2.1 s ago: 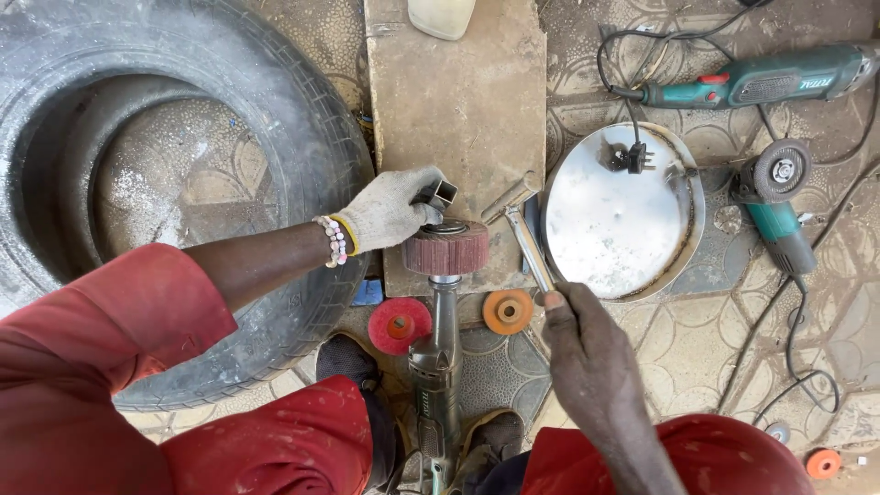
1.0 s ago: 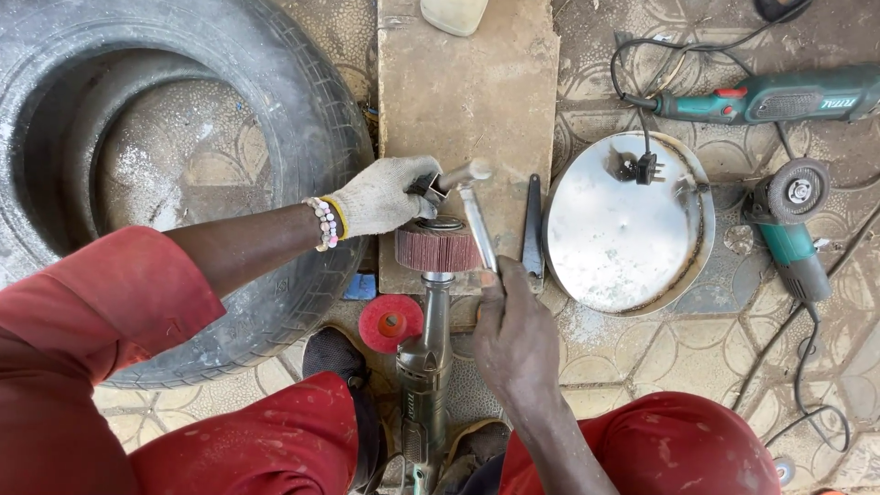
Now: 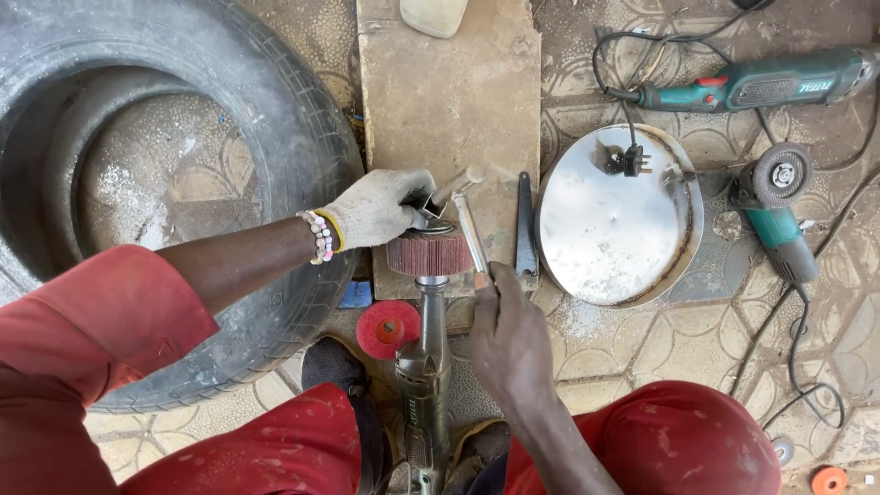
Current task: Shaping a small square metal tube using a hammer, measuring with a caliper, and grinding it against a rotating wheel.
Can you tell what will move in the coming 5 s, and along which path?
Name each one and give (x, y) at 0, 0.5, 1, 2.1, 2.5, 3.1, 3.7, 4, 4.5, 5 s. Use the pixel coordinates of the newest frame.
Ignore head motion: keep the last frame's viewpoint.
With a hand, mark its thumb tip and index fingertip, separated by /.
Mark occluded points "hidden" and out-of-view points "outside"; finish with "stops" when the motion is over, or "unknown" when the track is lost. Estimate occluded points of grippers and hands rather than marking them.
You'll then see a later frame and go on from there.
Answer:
T-shaped steel hammer: (466, 223) (497, 206) (475, 215) (492, 205) (515, 206) (506, 210) (507, 209) (543, 167) (487, 154) (490, 174)
small square metal tube: (428, 206) (419, 187) (421, 186) (423, 186) (423, 177) (438, 183) (434, 192) (436, 187) stops
left hand: (421, 220)/(421, 208) (407, 206)/(418, 198) (423, 204)/(428, 187) (424, 207)/(429, 187) (427, 198)/(436, 180) (441, 205)/(452, 183) (442, 215)/(449, 193) stops
right hand: (484, 286)/(482, 275) (505, 274)/(498, 262) (497, 274)/(481, 268) (456, 229)/(480, 243) (500, 228)/(502, 241) (494, 231)/(497, 251) (497, 230)/(502, 251) (546, 208)/(551, 219) (538, 189)/(533, 200) (527, 221)/(517, 231)

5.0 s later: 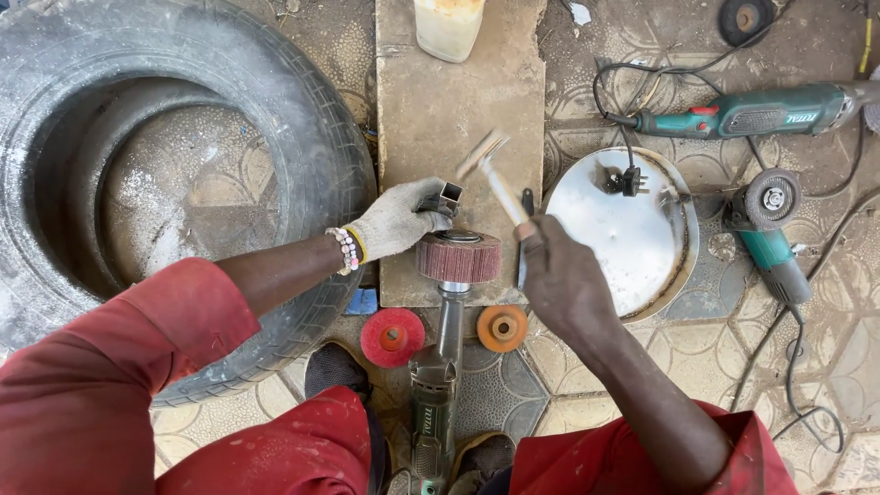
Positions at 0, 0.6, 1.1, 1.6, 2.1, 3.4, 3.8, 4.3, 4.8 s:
T-shaped steel hammer: (498, 184) (501, 200) (499, 188) (542, 162) (520, 175) (517, 214) (498, 230) (562, 191) (518, 210)
small square metal tube: (447, 197) (448, 202) (450, 202) (447, 200) (448, 202) (455, 206) (455, 215) (450, 201) (453, 199)
right hand: (532, 228)/(522, 239) (532, 241)/(526, 255) (524, 245)/(518, 249) (574, 208)/(561, 221) (558, 216)/(552, 230) (528, 275)/(522, 271) (524, 280)/(512, 285) (575, 258)/(555, 256) (544, 270)/(531, 266)

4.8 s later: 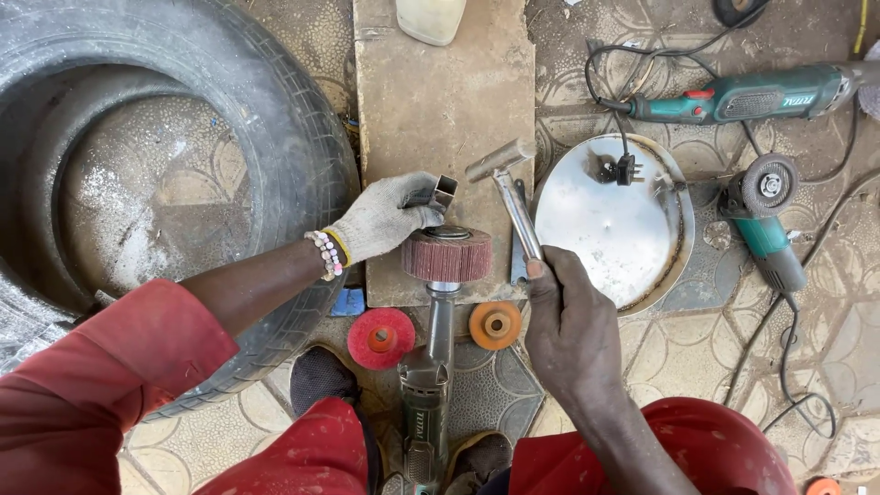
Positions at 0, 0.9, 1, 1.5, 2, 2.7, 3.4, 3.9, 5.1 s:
T-shaped steel hammer: (513, 203) (493, 215) (506, 202) (508, 208) (525, 202) (516, 208) (523, 209) (540, 201) (517, 210)
small square metal tube: (443, 193) (444, 204) (446, 201) (446, 207) (429, 180) (462, 179) (474, 196) (469, 197) (466, 203)
left hand: (451, 219)/(455, 196) (442, 221)/(457, 201) (436, 222)/(457, 203) (446, 221)/(453, 204) (442, 200)/(439, 184) (461, 196)/(465, 183) (468, 213)/(476, 197) (462, 221)/(470, 205) (457, 225)/(472, 205)
right hand: (542, 267)/(528, 263) (521, 275)/(508, 273) (518, 274)/(509, 269) (535, 272)/(524, 271) (509, 252)/(520, 269) (496, 249)/(511, 256) (504, 246)/(517, 253) (555, 254)/(537, 283) (540, 273)/(540, 257)

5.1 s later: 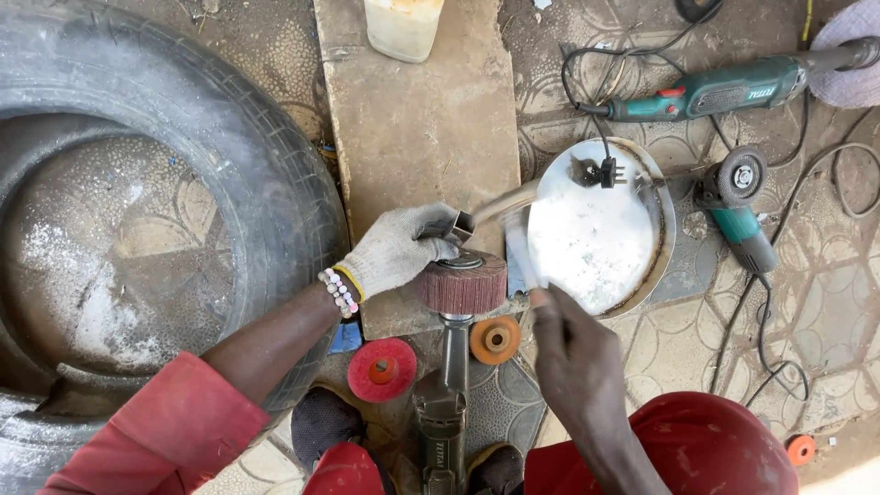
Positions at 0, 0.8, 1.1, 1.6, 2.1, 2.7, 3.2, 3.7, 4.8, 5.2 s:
T-shaped steel hammer: (518, 238) (524, 232) (525, 236) (574, 241) (536, 241) (516, 250) (515, 261) (577, 238) (536, 244) (535, 234)
left hand: (453, 252)/(466, 230) (454, 256)/(466, 236) (452, 254)/(465, 236) (444, 256)/(461, 241) (450, 246)/(459, 228) (454, 250)/(468, 229) (455, 253)/(466, 229) (451, 255)/(466, 232) (460, 235)/(460, 218) (457, 245)/(454, 226)
right hand: (550, 304)/(544, 282) (549, 305)/(556, 279) (548, 307)/(547, 279) (567, 329)/(571, 292) (559, 315)/(562, 284) (544, 323)/(546, 290) (554, 328)/(560, 295) (570, 328)/(570, 292) (508, 283)/(505, 283) (514, 276)/(511, 279)

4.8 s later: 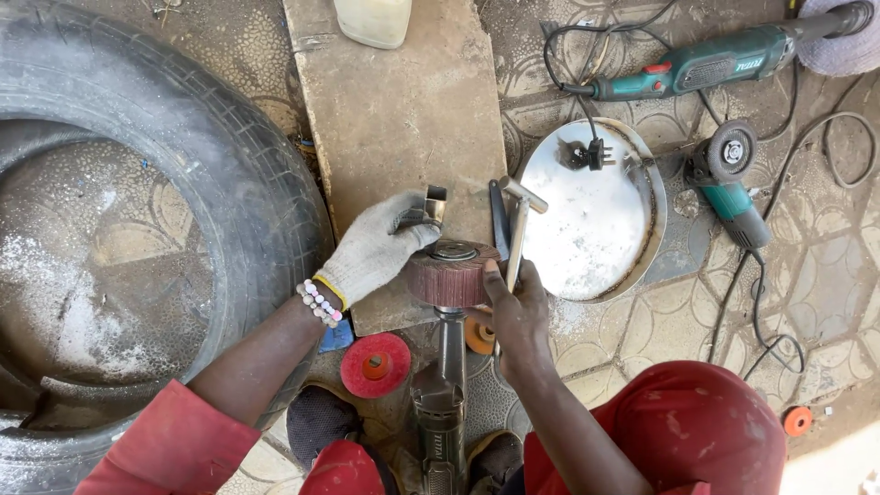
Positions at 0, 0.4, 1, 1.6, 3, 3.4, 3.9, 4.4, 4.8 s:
T-shaped steel hammer: (520, 231) (519, 220) (535, 219) (528, 224) (545, 218) (520, 228) (517, 235) (576, 217) (527, 229)
small square metal tube: (435, 203) (428, 216) (437, 201) (459, 202) (465, 206) (463, 210) (463, 212) stops
left hand: (441, 225)/(441, 208) (438, 236)/(435, 216) (445, 219)/(442, 201) (461, 223)/(463, 208) (457, 232)/(470, 216) (457, 234)/(468, 219) stops
right hand: (492, 272)/(491, 272) (500, 265)/(498, 267) (516, 261)/(514, 269) (510, 259)/(508, 272) (560, 291)/(543, 299) (555, 291)/(538, 297) (558, 295)/(543, 284) (563, 302)/(559, 277) (556, 298)/(538, 288)

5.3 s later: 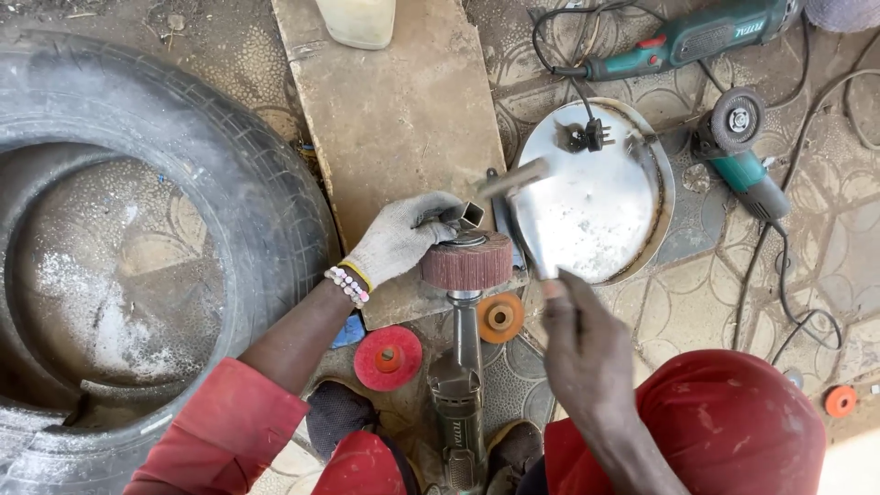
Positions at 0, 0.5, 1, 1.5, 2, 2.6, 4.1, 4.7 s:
T-shaped steel hammer: (527, 219) (565, 222) (537, 218) (471, 141) (463, 143) (533, 210) (523, 204) (503, 223)
small square metal tube: (467, 217) (440, 194) (466, 195) (458, 214) (460, 209) (459, 201) (463, 201) (458, 207)
left hand: (446, 232)/(462, 213) (447, 217)/(449, 207) (463, 230)/(460, 212) stops
right hand: (552, 295)/(553, 272) (549, 282)/(556, 307) (536, 278)/(539, 308) (459, 196)/(472, 173) (471, 186)/(475, 193) (553, 277)/(532, 278) (546, 280)/(533, 257) (550, 277)/(538, 255)

